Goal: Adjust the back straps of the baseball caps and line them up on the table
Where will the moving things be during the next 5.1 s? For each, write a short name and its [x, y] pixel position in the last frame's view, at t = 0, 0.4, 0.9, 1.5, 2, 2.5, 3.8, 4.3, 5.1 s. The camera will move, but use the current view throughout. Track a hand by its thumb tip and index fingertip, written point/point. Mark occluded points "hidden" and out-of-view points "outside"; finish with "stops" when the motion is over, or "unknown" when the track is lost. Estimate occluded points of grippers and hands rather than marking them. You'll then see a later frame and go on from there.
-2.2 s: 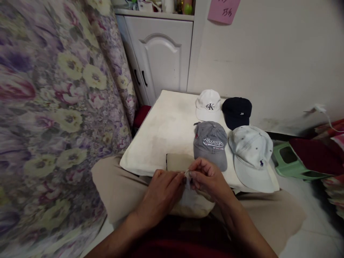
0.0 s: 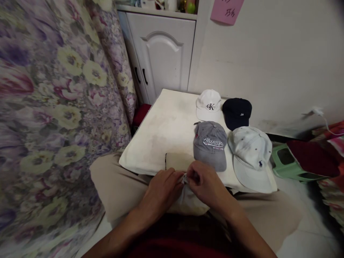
beige baseball cap: [185, 195] [185, 195] [185, 195] [186, 194] [188, 193] [188, 194] [189, 185] [197, 180] [200, 181]
left hand: [181, 184]/[185, 177] [180, 183]/[185, 177] [181, 182]/[185, 176] [180, 183]/[183, 180] [182, 183]/[184, 176] [182, 185]/[184, 182] [189, 168]/[193, 172] [191, 165]/[191, 167] [197, 159]/[194, 165]
right hand: [193, 179]/[190, 180] [194, 177]/[190, 179] [192, 177]/[189, 179] [194, 178]/[188, 181] [189, 177]/[189, 173] [191, 186]/[189, 178] [197, 175]/[194, 169] [195, 164]/[192, 161] [198, 162]/[197, 156]

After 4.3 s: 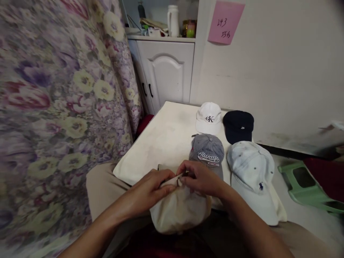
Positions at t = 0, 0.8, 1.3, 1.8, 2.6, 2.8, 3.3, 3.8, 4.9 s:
left hand: [174, 184]/[176, 186] [179, 179]/[177, 184] [178, 174]/[172, 180] [175, 171]/[170, 178] [178, 171]/[172, 177] [176, 170]/[171, 176] [175, 170]/[171, 176] [175, 171]/[172, 177] [183, 182]/[178, 184]
right hand: [181, 182]/[178, 179] [181, 181]/[182, 175] [181, 181]/[183, 176] [180, 185]/[180, 176] [179, 180]/[180, 173] [180, 180]/[180, 173] [180, 179]/[180, 173] [179, 179]/[179, 174] [181, 178]/[182, 173]

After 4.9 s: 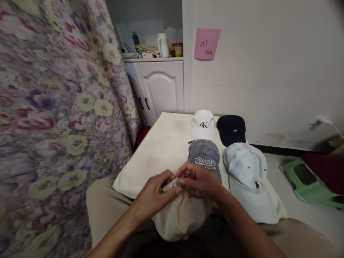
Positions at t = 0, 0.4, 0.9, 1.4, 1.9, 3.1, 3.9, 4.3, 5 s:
left hand: [180, 186]/[176, 189] [177, 181]/[174, 177] [176, 181]/[174, 183] [177, 180]/[179, 182] [179, 185]/[186, 183] [181, 181]/[176, 180] [178, 186]/[173, 185] [179, 184]/[174, 179] [180, 185]/[178, 182]
right hand: [178, 182]/[179, 178] [179, 176]/[180, 174] [183, 184]/[178, 176] [183, 182]/[179, 174] [186, 180]/[179, 174] [184, 183]/[178, 172] [186, 180]/[180, 176] stops

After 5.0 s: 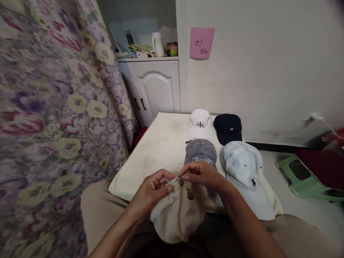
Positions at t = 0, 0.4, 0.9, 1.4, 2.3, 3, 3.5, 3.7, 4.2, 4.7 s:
left hand: [177, 187]/[175, 183] [179, 189]/[177, 186] [178, 189]/[178, 191] [178, 192]/[174, 200] [181, 197]/[174, 200] [179, 194]/[175, 199] [175, 195]/[171, 199] [175, 195]/[169, 201] [174, 192]/[169, 197] [174, 187]/[165, 199]
right hand: [183, 180]/[180, 179] [182, 189]/[179, 183] [183, 193]/[184, 192] [180, 192]/[184, 190] [181, 199]/[183, 193] [181, 192]/[181, 191] [180, 194]/[178, 189] [178, 193]/[179, 188] [178, 190]/[179, 186] [179, 189]/[179, 186]

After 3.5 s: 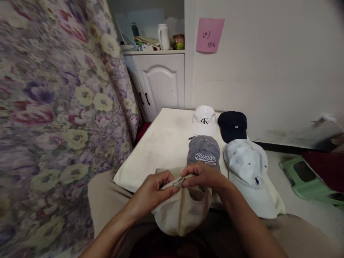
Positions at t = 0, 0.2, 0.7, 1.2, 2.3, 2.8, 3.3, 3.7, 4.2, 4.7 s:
beige baseball cap: [182, 206] [181, 206] [180, 204] [179, 204] [178, 206] [176, 211] [177, 210] [178, 197] [178, 197] [173, 202]
left hand: [178, 187]/[174, 191] [177, 187]/[172, 193] [177, 185]/[172, 189] [178, 180]/[169, 191] [179, 186]/[170, 195] [166, 191]/[165, 190] [157, 180]/[167, 173] [158, 162]/[170, 155] [155, 175]/[165, 173] [148, 175]/[157, 161]
right hand: [183, 187]/[181, 182] [181, 186]/[182, 181] [181, 183]/[182, 179] [181, 182]/[182, 180] [181, 182]/[186, 183] [197, 167]/[198, 178] [203, 162]/[198, 162] [205, 151]/[205, 152] [207, 151]/[205, 152] [199, 163]/[188, 160]

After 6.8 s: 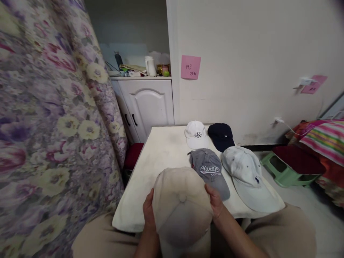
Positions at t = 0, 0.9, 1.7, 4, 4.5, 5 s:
beige baseball cap: [183, 215] [180, 220] [180, 223] [159, 170] [167, 140] [166, 147]
left hand: [157, 190]/[162, 188] [158, 195]/[159, 196] [158, 195]/[161, 192] [151, 184]/[145, 171] [161, 148]/[157, 142] [160, 157]/[158, 151]
right hand: [203, 185]/[194, 189] [199, 186]/[193, 186] [203, 195]/[196, 196] [179, 199]/[178, 202] unknown

